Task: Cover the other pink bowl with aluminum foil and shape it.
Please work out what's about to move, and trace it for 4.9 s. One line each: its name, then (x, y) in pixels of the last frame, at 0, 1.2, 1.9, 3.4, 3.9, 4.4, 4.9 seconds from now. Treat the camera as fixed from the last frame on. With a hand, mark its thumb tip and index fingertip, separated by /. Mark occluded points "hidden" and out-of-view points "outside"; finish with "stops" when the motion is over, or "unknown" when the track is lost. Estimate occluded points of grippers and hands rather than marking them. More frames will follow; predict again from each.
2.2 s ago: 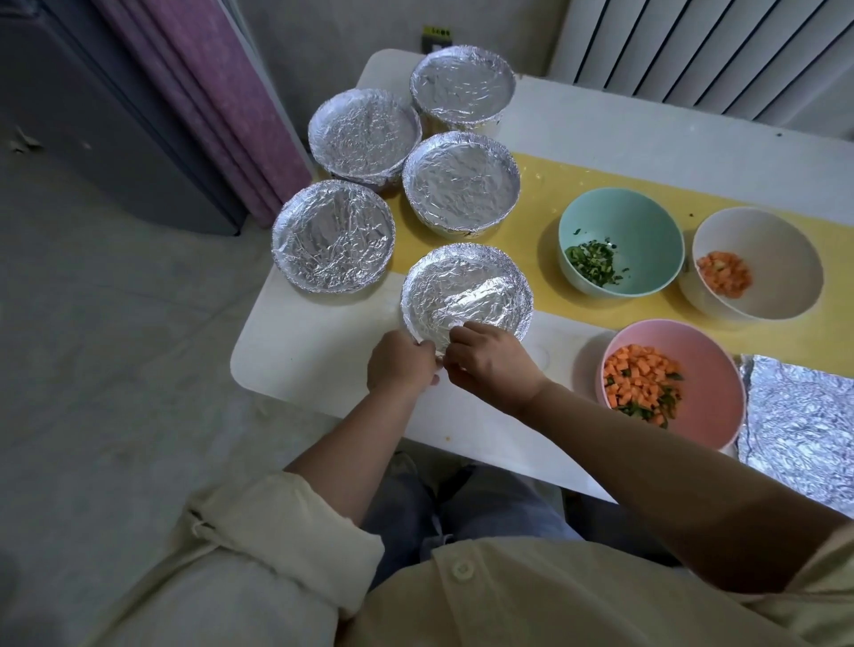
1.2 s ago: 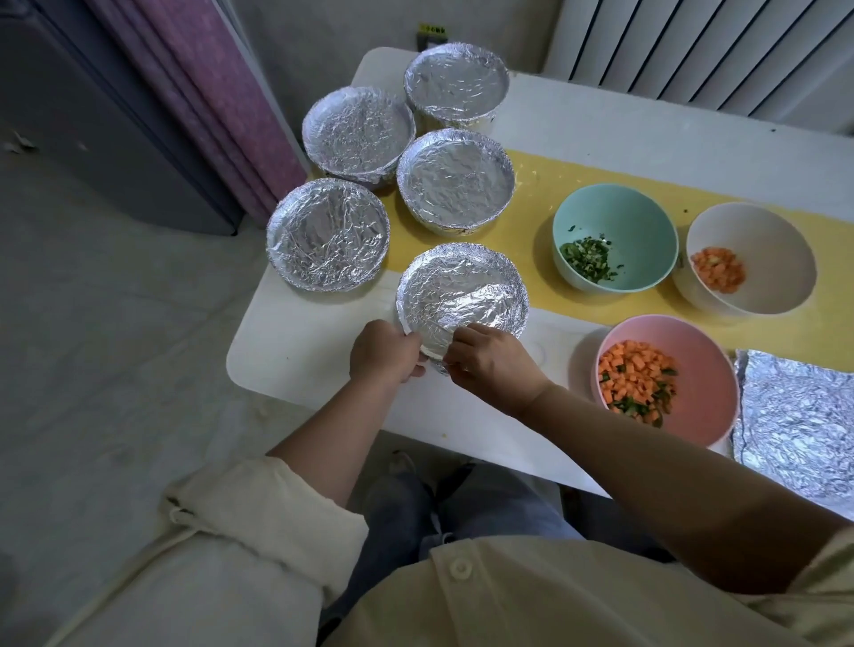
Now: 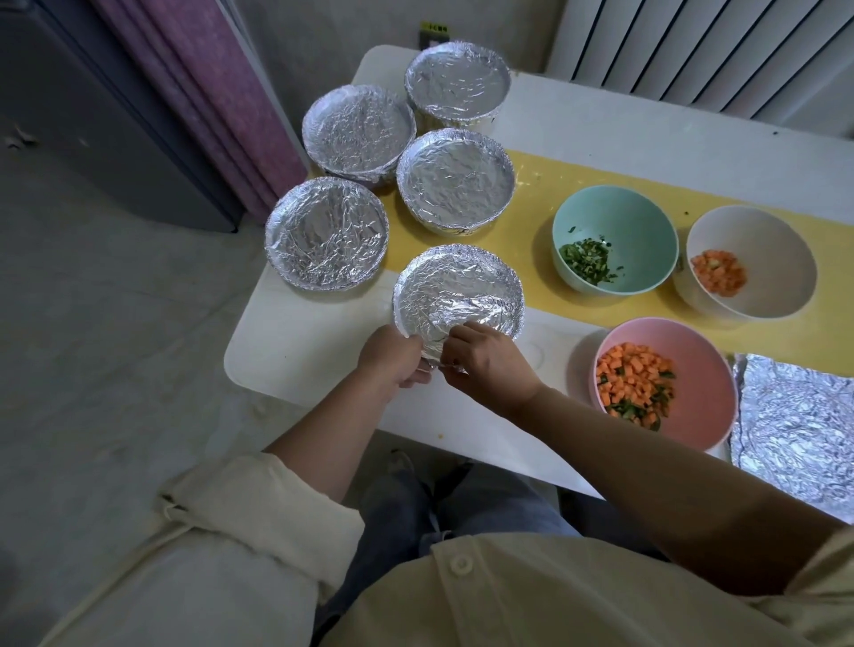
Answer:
left hand: (411, 341)/(422, 343) (424, 340)/(435, 364) (413, 337)/(426, 359) (428, 349)/(432, 359) (415, 348)/(424, 346) (424, 334)/(427, 353) (417, 352)/(431, 354)
right hand: (451, 363)/(458, 366) (442, 351)/(454, 361) (455, 355)/(467, 362) (446, 346)/(461, 358) (438, 363)/(450, 353) (451, 351)/(461, 361) (440, 358)/(448, 361)

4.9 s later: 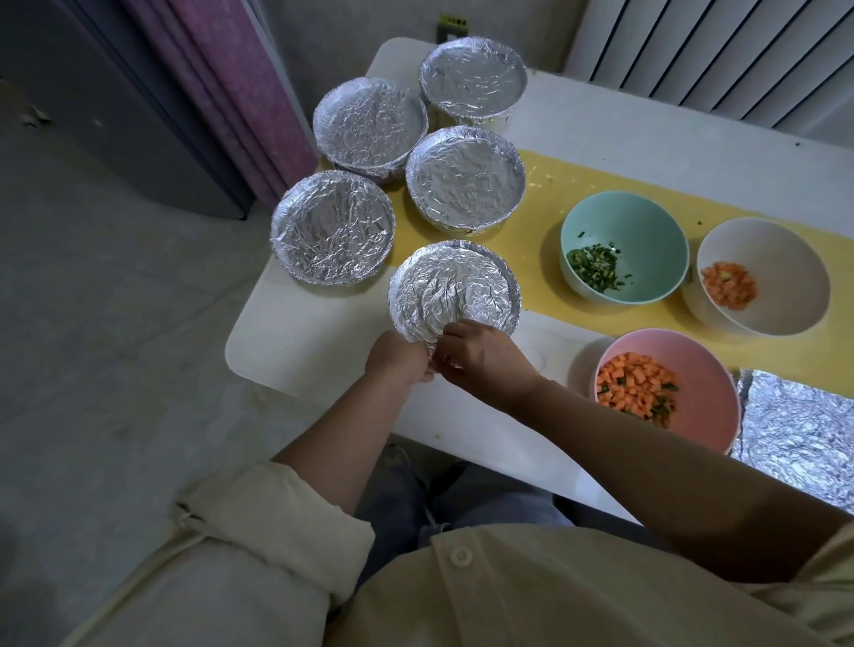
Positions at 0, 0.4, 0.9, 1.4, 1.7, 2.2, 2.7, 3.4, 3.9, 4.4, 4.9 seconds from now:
foil-covered bowl: (455, 296) (454, 295) (460, 292) (466, 303) (467, 303) (469, 299) (464, 299) (466, 296) (458, 298) (448, 318) (447, 319)
left hand: (417, 352)/(431, 354) (406, 328)/(416, 346) (421, 340)/(416, 359) (415, 338)/(417, 347) (419, 327)/(412, 356) (424, 342)/(422, 358) (409, 332)/(405, 346) (424, 331)/(432, 353) (421, 342)/(436, 345) (399, 338)/(409, 344) (405, 303)/(391, 303)
right hand: (439, 359)/(448, 362) (448, 348)/(457, 362) (444, 352)/(447, 363) (433, 377)/(439, 358) (451, 363)/(460, 370) (438, 357)/(446, 361) (449, 371)/(457, 361) (448, 358)/(451, 364) (458, 360)/(459, 364) (456, 336)/(459, 323) (504, 299)/(488, 295)

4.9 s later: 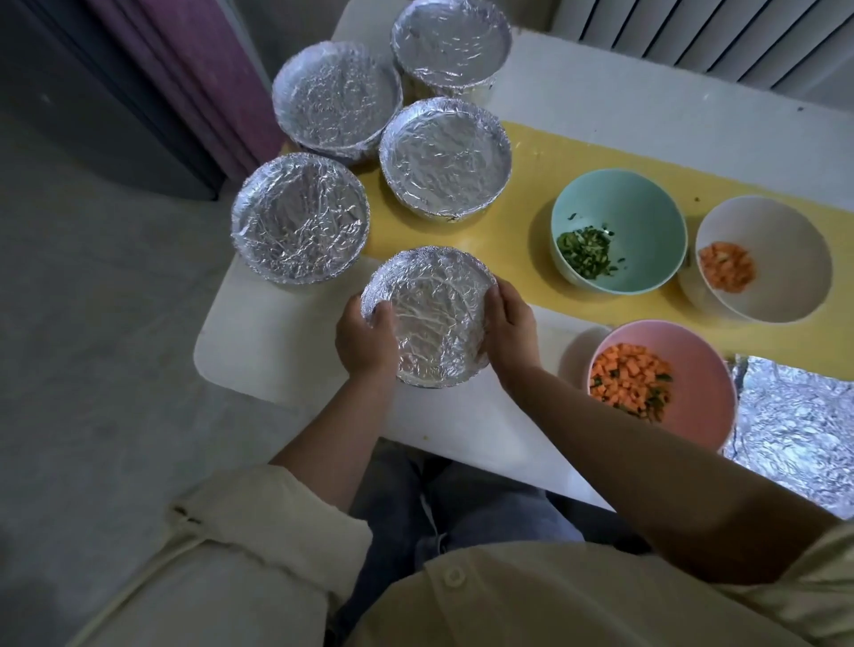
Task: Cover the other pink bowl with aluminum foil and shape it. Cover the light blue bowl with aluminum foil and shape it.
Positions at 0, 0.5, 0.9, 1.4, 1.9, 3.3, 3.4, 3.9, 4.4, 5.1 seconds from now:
foil-covered bowl: (431, 316) (433, 318) (435, 319) (432, 319) (430, 312) (425, 281) (424, 281) (413, 279) stops
pink bowl of diced carrots and greens: (662, 387) (662, 387) (662, 387) (662, 387) (662, 387) (662, 387) (662, 387) (662, 387) (647, 384) (630, 378)
left hand: (384, 301)/(370, 300) (368, 286)/(374, 278) (375, 280)/(380, 279) (375, 283)/(383, 291) (383, 340)/(395, 347) (410, 339)/(419, 330) (415, 339)/(420, 335) (453, 381)/(460, 388) (607, 399)/(586, 372) (804, 438)/(826, 436)
right hand: (491, 293)/(475, 287) (487, 271)/(467, 268) (490, 267)/(483, 259) (487, 272)/(474, 270) (498, 300)/(487, 326) (484, 273)/(476, 284) (494, 273)/(486, 274) (521, 402)/(507, 408) (674, 452)/(683, 450) (819, 467)/(802, 446)

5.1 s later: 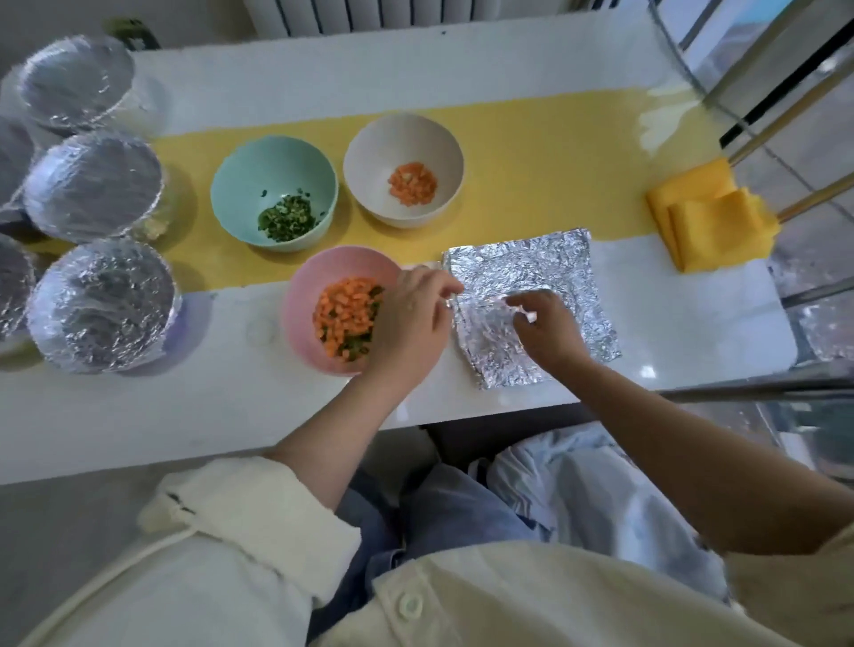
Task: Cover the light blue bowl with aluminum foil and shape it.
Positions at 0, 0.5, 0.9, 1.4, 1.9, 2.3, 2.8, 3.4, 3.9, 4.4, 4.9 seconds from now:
aluminum foil sheet: (528, 304) (518, 308) (523, 308) (528, 289) (461, 277) (366, 309) (346, 325) stops
left hand: (436, 297)/(456, 287) (489, 332)/(489, 319) (488, 329)/(491, 323) (482, 288)/(450, 284) (396, 246)/(384, 283) (290, 295)/(277, 324) (256, 328)/(257, 348) (242, 329)/(262, 342) (251, 330)/(265, 349) (256, 330)/(270, 341) (293, 303)/(278, 275)
right hand: (516, 315)/(507, 303) (583, 311)/(601, 287) (588, 293)/(601, 294) (607, 270)/(606, 281) (529, 251)/(526, 259) (412, 285)/(423, 298) (386, 289)/(409, 304) (401, 274)/(406, 312) (402, 277)/(405, 303) (402, 284)/(409, 313) (357, 288)/(364, 248)

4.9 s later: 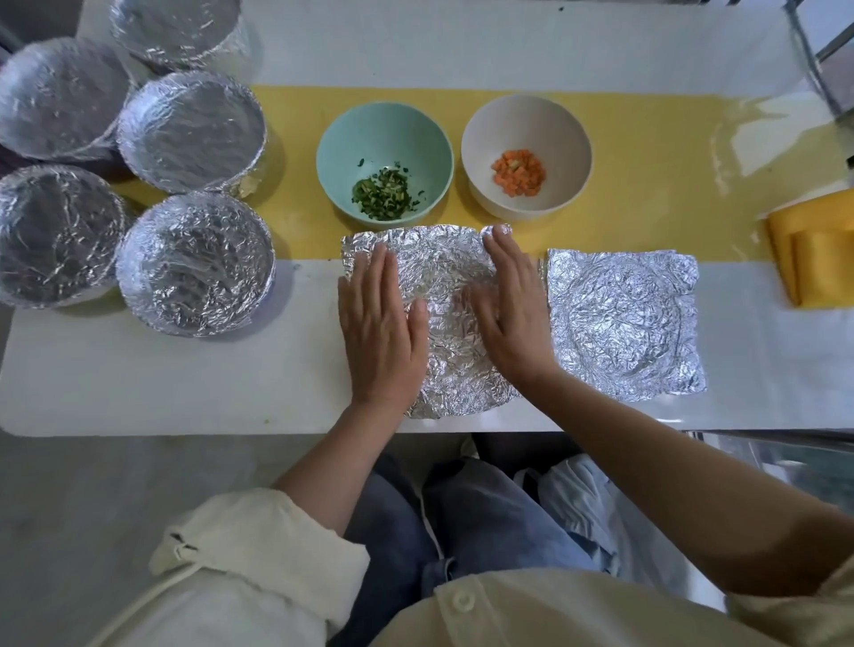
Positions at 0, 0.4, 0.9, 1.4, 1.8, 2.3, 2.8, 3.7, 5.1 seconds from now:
aluminum foil sheet: (443, 317) (446, 322) (445, 327) (439, 338) (450, 334) (447, 331) (454, 326) (442, 319) (446, 327)
left hand: (414, 291)/(390, 256) (379, 295)/(379, 268) (375, 305)/(390, 306) (388, 329)/(361, 300) (420, 295)/(418, 264) (391, 284)/(403, 287) (381, 279)/(372, 278) (377, 316)/(371, 292) (380, 295)/(402, 304)
right hand: (476, 282)/(487, 240) (494, 275)/(477, 287) (491, 269)/(480, 268) (472, 265)/(489, 226) (482, 303)/(508, 276) (515, 301)/(495, 321) (530, 326)/(514, 317) (497, 274)/(483, 269) (488, 265)/(470, 266)

